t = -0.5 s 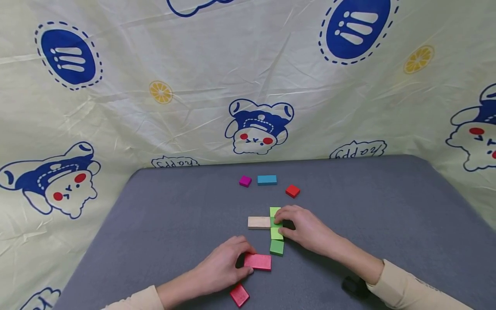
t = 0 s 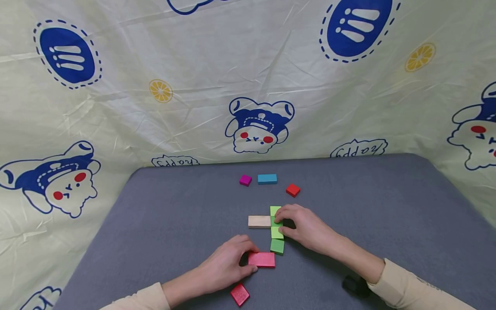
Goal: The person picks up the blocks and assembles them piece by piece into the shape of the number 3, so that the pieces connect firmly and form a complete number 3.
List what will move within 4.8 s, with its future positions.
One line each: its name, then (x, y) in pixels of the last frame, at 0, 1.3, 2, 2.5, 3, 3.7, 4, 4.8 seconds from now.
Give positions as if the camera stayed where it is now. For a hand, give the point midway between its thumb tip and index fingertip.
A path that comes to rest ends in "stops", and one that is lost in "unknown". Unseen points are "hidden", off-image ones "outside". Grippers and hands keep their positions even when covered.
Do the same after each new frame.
red square block: (240, 294) (240, 294) (240, 294) (241, 296) (237, 289) (227, 255) (229, 253) (238, 253)
left hand: (267, 260) (268, 258) (256, 279) (252, 295) (247, 287) (237, 255) (239, 252) (248, 250)

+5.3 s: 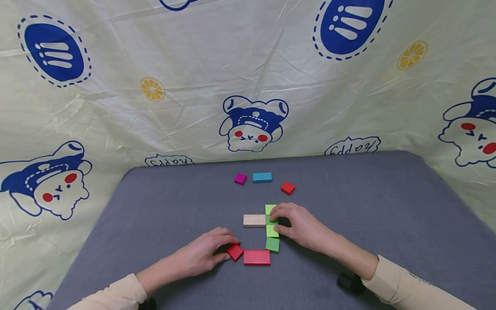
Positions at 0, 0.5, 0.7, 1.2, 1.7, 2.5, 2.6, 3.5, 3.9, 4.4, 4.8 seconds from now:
left hand: (245, 248) (243, 245) (241, 239) (243, 223) (253, 218) stops

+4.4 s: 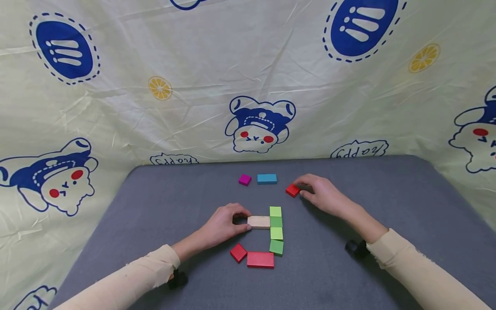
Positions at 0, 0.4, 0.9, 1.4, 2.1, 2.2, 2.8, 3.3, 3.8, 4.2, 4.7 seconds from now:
red square block: (292, 190) (292, 190) (292, 190) (288, 191) (277, 196) (276, 197) (274, 200) stops
right hand: (305, 188) (301, 188) (301, 188) (297, 188) (286, 193) (285, 194) (283, 198) (282, 198) (282, 199) (282, 198) (286, 189)

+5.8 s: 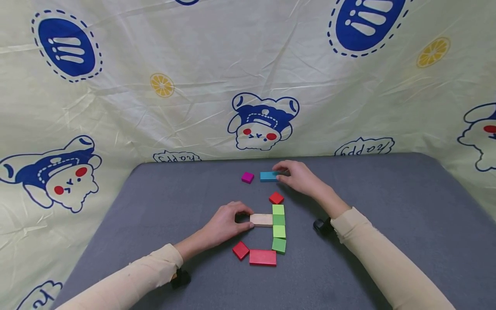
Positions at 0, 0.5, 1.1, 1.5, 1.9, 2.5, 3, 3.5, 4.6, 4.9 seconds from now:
blue rectangular block: (270, 177) (269, 176) (268, 178) (267, 180) (263, 186) (262, 188) stops
right hand: (283, 174) (281, 175) (280, 179) (278, 181) (275, 186) (274, 187) (274, 188) (273, 189) (280, 185) (284, 196)

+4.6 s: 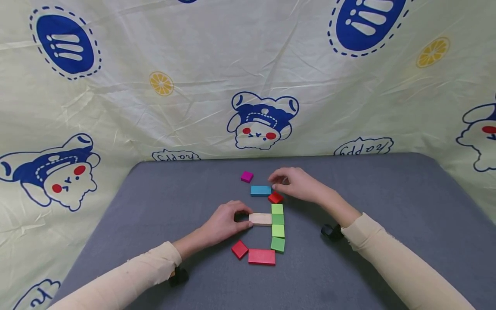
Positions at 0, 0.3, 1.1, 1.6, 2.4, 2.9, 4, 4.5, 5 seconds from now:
right hand: (279, 185) (283, 195) (286, 218) stops

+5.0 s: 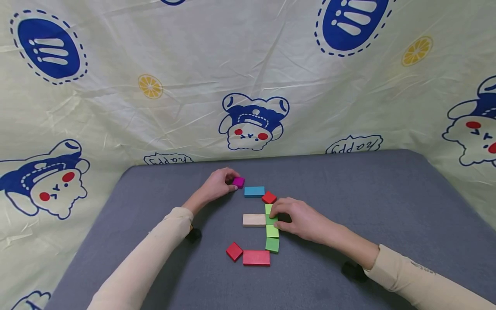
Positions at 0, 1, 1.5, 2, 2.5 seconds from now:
magenta square block: (238, 182) (236, 192) (237, 192) (237, 192) hidden
left hand: (247, 182) (245, 192) stops

